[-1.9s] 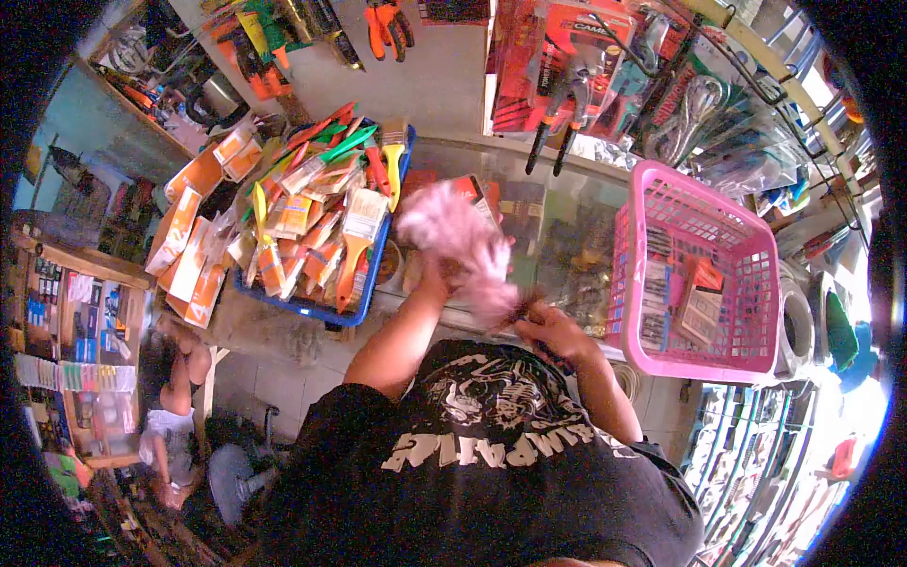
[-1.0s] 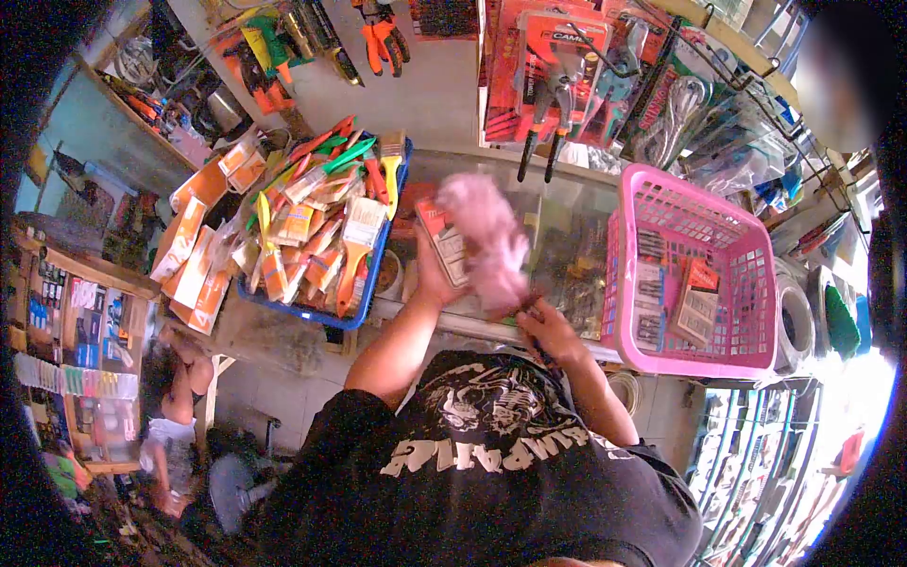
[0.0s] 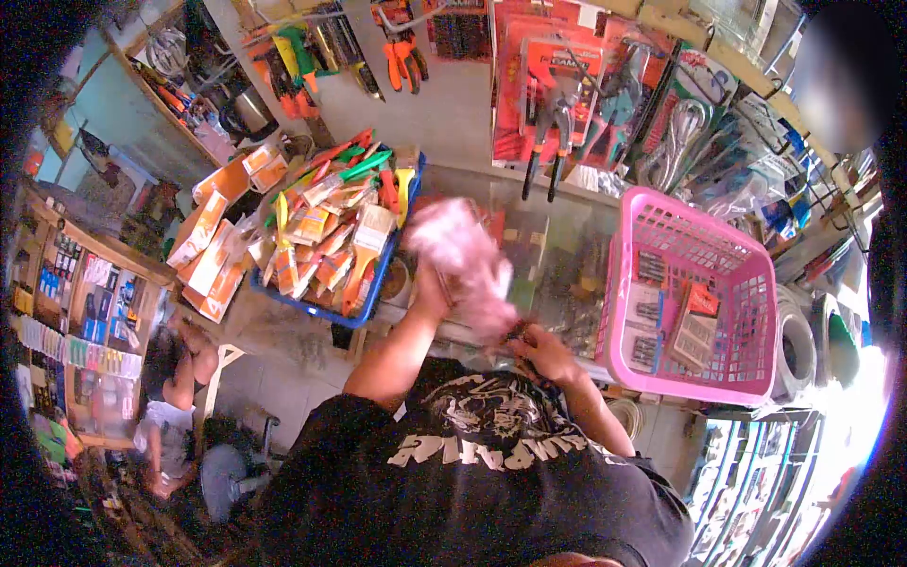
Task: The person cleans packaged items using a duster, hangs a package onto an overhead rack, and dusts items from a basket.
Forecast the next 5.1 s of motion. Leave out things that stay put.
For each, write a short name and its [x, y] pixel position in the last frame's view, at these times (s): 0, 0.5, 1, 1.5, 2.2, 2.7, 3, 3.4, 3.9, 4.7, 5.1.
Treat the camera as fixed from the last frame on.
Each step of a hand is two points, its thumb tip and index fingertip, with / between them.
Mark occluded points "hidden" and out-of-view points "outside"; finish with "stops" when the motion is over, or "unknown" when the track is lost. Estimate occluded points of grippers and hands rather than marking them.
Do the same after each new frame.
pink feather duster: [466, 271] [454, 260] [451, 262] [480, 244] [526, 197] [509, 220] [513, 221] [434, 255] [435, 248] [438, 247] [479, 219]
orange and white Makita blister pack: [456, 252] [444, 202] [454, 176] [509, 162] [451, 175] [483, 194] [469, 200] [441, 170] [428, 173] [453, 173] [440, 187]
left hand: [427, 249]/[451, 237] [412, 195]/[485, 189] [430, 161]/[513, 174] [410, 138]/[553, 139] [367, 152]/[457, 130] [428, 159]/[503, 147] [406, 169]/[490, 154] [397, 154]/[484, 158] [371, 171]/[435, 149] [403, 170]/[481, 167] [392, 159]/[473, 160]
right hand: [513, 341]/[518, 339] [516, 347]/[520, 362] [526, 363]/[519, 366] [540, 363]/[529, 344] [529, 338]/[517, 335] [523, 359]/[512, 335] [526, 356]/[517, 322] [510, 353]/[497, 333] [508, 352]/[498, 318] [505, 355]/[499, 315] [512, 342]/[511, 307]

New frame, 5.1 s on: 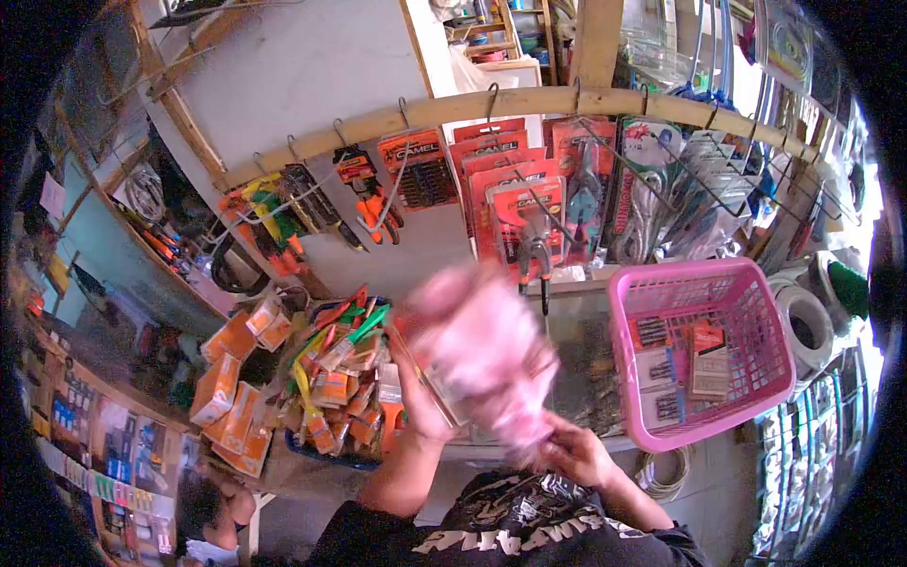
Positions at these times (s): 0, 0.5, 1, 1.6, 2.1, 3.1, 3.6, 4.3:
pink feather duster: [489, 361] [477, 365] [460, 394] [507, 382] [533, 375] [462, 367] [415, 400] [433, 383]
orange and white Makita blister pack: [451, 354] [438, 323] [413, 334] [469, 388] [475, 375] [390, 382] [375, 395] [385, 388]
left hand: [403, 340]/[472, 320] [398, 319]/[469, 300] [397, 317]/[454, 309] [436, 365]/[482, 356] [439, 372]/[468, 357] [346, 372]/[378, 351] [337, 392]/[368, 367] [343, 386]/[388, 368]
right hand: [546, 456]/[537, 426] [534, 456]/[531, 422] [517, 463]/[513, 442] [563, 459]/[559, 456] [579, 463]/[575, 464] [505, 453]/[506, 441] [472, 466]/[473, 458] [477, 458]/[479, 453]

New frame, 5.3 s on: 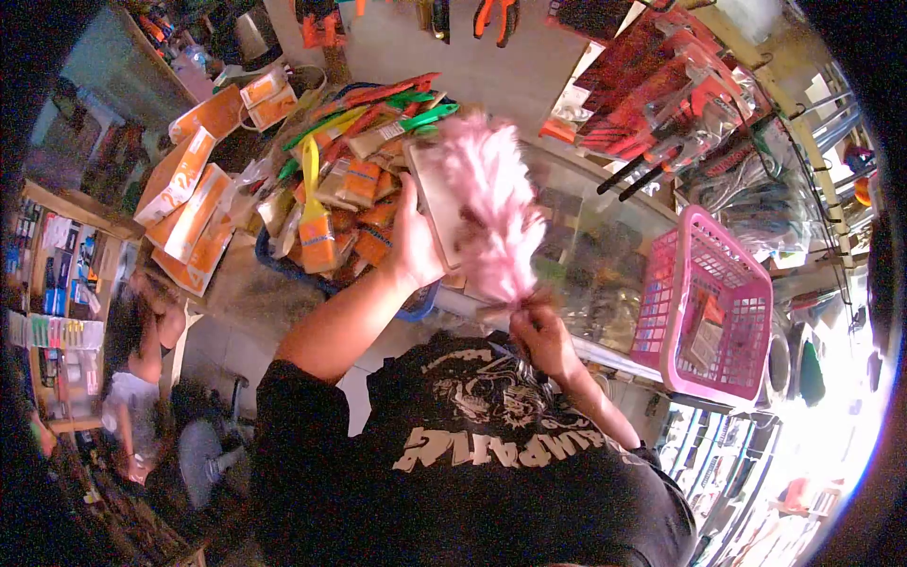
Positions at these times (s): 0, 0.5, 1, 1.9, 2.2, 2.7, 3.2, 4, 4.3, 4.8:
pink feather duster: [495, 215] [493, 212] [482, 217] [479, 216] [473, 221] [479, 231] [477, 230] [474, 235] [446, 243] [438, 245]
orange and white Makita blister pack: [456, 200] [452, 199] [457, 201] [452, 199] [450, 200] [440, 221] [428, 231] [421, 231] [416, 232] [414, 230]
left hand: [405, 176]/[477, 178] [403, 174]/[465, 172] [406, 178]/[466, 174] [405, 169]/[471, 166] [395, 168]/[467, 165] [385, 202]/[445, 183] [374, 217]/[438, 196] [372, 221]/[431, 200] [371, 228]/[430, 207] [359, 224]/[422, 196]
right hand: [514, 322]/[512, 324] [517, 316]/[522, 329] [516, 317]/[516, 330] [501, 327]/[505, 333] [504, 320]/[508, 332] [509, 339]/[508, 340] [513, 337]/[515, 342] [506, 339]/[510, 350] [501, 348]/[502, 347] [490, 344]/[491, 351]

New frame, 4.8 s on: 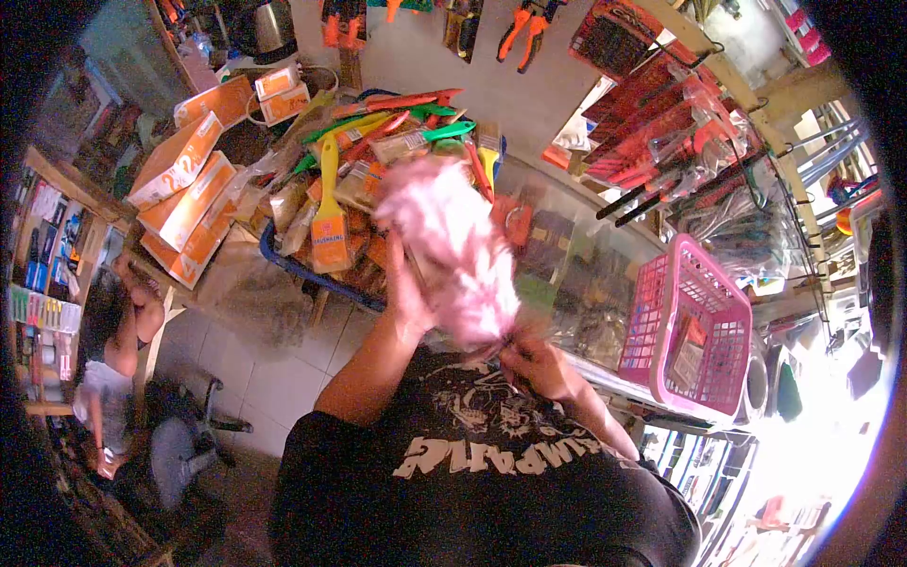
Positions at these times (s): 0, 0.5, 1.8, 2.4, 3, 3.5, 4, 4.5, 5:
pink feather duster: [455, 255] [459, 252] [430, 280] [459, 247] [463, 244] [479, 234] [467, 240] stops
left hand: [384, 226]/[446, 206] [395, 227]/[454, 212] [399, 245]/[444, 222] [390, 224]/[450, 201] [383, 230]/[433, 209] [378, 225]/[425, 201] [384, 234]/[433, 214] [377, 229]/[429, 201] [377, 224]/[426, 205]
right hand: [502, 352]/[499, 360] [506, 353]/[504, 348] [506, 360]/[496, 349] [508, 349]/[512, 351] [510, 349]/[514, 344] [514, 345]/[515, 326] [514, 346]/[512, 335] [511, 350]/[512, 328] [506, 345]/[509, 344]

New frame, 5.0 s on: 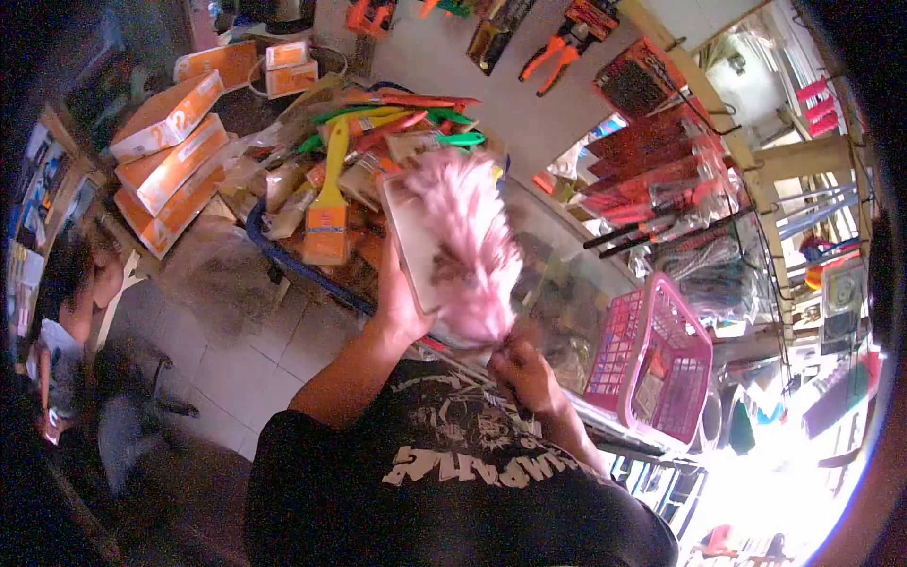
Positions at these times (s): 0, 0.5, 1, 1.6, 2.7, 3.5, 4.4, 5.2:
pink feather duster: [469, 251] [483, 253] [481, 251] [453, 258] [422, 273] [424, 277] [476, 247] [482, 241]
orange and white Makita blister pack: [431, 241] [433, 241] [430, 241] [432, 249] [436, 228] [445, 227] [443, 237] [435, 236]

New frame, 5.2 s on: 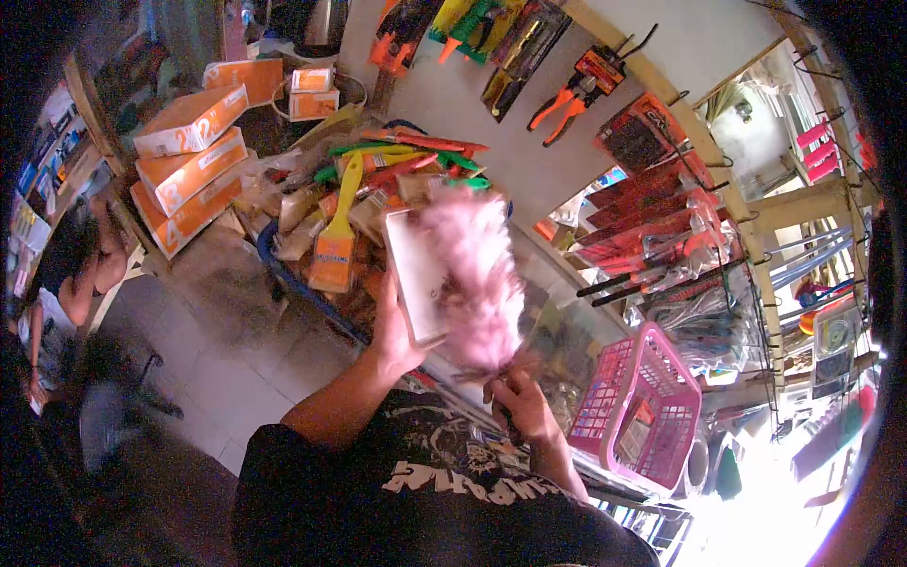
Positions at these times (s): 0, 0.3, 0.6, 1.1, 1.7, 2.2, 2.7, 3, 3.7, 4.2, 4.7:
pink feather duster: [478, 283] [473, 287] [466, 293] [468, 289] [449, 293] [461, 292] [472, 287] [462, 291] [464, 288] [454, 298] [435, 308]
left hand: [391, 264]/[434, 249] [384, 264]/[428, 249] [383, 271]/[430, 252] [389, 259]/[441, 252] [391, 273]/[442, 265] [394, 268]/[445, 256] [393, 264]/[440, 254] [393, 270]/[439, 261] [388, 264]/[451, 252] stops
right hand: [487, 394]/[486, 394] [485, 396]/[482, 390] [485, 398]/[482, 394] [482, 397]/[474, 396] [479, 397]/[475, 396] [480, 402]/[478, 398] [485, 387]/[484, 400] [477, 398]/[478, 400] [479, 391]/[480, 395] [473, 404]/[471, 395] [475, 408]/[472, 400]

